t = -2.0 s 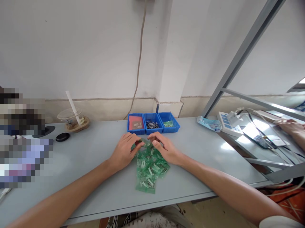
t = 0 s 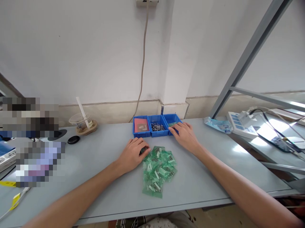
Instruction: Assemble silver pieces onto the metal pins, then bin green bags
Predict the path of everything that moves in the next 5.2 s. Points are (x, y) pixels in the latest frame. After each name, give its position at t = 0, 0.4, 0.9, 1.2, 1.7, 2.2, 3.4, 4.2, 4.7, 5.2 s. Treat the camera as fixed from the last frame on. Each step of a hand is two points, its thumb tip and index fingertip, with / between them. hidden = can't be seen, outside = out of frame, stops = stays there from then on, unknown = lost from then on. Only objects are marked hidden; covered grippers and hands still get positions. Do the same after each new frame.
small green plastic bag of parts: hidden hidden (158, 151) (154, 148) stops
right hand: (171, 128)/(172, 131) (164, 136)/(164, 136) (156, 156)/(155, 147) (158, 148)/(155, 148) (158, 146)/(155, 145) (157, 145)/(161, 149) (157, 146)/(160, 146) (158, 145)/(160, 149) (160, 146)/(162, 151) (159, 145)/(160, 146)

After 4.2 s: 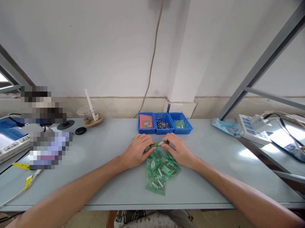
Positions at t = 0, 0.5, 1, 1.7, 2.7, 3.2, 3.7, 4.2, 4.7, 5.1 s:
left hand: (155, 147)/(152, 149) (155, 148)/(154, 150) (153, 145)/(153, 148) (152, 143)/(154, 143) (154, 146)/(155, 139) (154, 146)/(157, 138) (154, 148)/(160, 142) (153, 145)/(158, 140) (155, 148)/(158, 137) (154, 147)/(159, 138)

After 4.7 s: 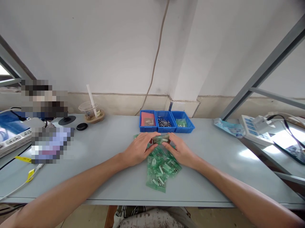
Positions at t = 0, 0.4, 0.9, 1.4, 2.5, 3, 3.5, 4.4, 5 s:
small green plastic bag of parts: (161, 139) (161, 141) (161, 143) (161, 145) (161, 143) (160, 143) (161, 141) (165, 139) (183, 123)
left hand: (157, 146)/(160, 135) (155, 145)/(161, 136) (157, 145)/(159, 141) (157, 143)/(157, 144) (158, 146)/(155, 148) (157, 143)/(154, 146) (152, 144)/(160, 137) (157, 143)/(155, 145) (157, 146)/(155, 145)
right hand: (164, 142)/(168, 146) (164, 143)/(163, 142) (165, 144)/(165, 147) (164, 145)/(166, 149) (164, 143)/(164, 145) (165, 141)/(163, 138) (169, 138)/(167, 139) (169, 136)/(167, 137) (187, 121)/(187, 119)

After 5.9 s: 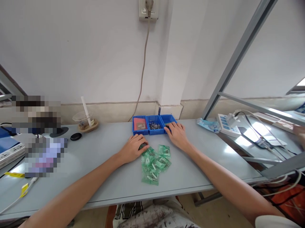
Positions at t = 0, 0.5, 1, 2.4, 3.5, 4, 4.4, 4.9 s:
small green plastic bag of parts: hidden (151, 149) (151, 148) (151, 145) (151, 145) (151, 144) stops
left hand: (149, 146)/(147, 146) (150, 152)/(148, 146) (149, 150)/(148, 144) (150, 148)/(149, 143) stops
right hand: (166, 127)/(166, 127) (154, 150)/(154, 143) (155, 145)/(156, 146) (153, 149)/(154, 143) (152, 150)/(151, 144) (153, 148)/(154, 147) (153, 148)/(154, 148) (155, 142)/(156, 145)

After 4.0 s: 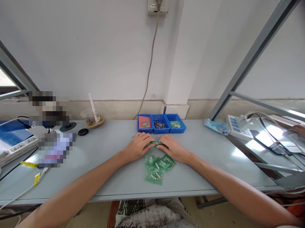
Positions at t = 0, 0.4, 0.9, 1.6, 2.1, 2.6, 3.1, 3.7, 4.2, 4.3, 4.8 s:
left hand: (154, 146)/(154, 143) (155, 147)/(153, 145) (155, 147)/(154, 144) (153, 143)/(154, 144) (154, 146)/(153, 146) (154, 143)/(153, 144) (153, 142)/(152, 144) (151, 140)/(150, 142) (151, 140)/(147, 143) (151, 140)/(148, 143) (153, 144)/(154, 145)
right hand: (158, 147)/(159, 147) (158, 147)/(158, 147) (160, 141)/(161, 144) (157, 146)/(157, 142) (158, 145)/(158, 143) (159, 144)/(160, 143) (162, 139)/(160, 141) (160, 140)/(159, 138) (159, 141)/(159, 142) (160, 140)/(160, 141) (159, 145)/(159, 146)

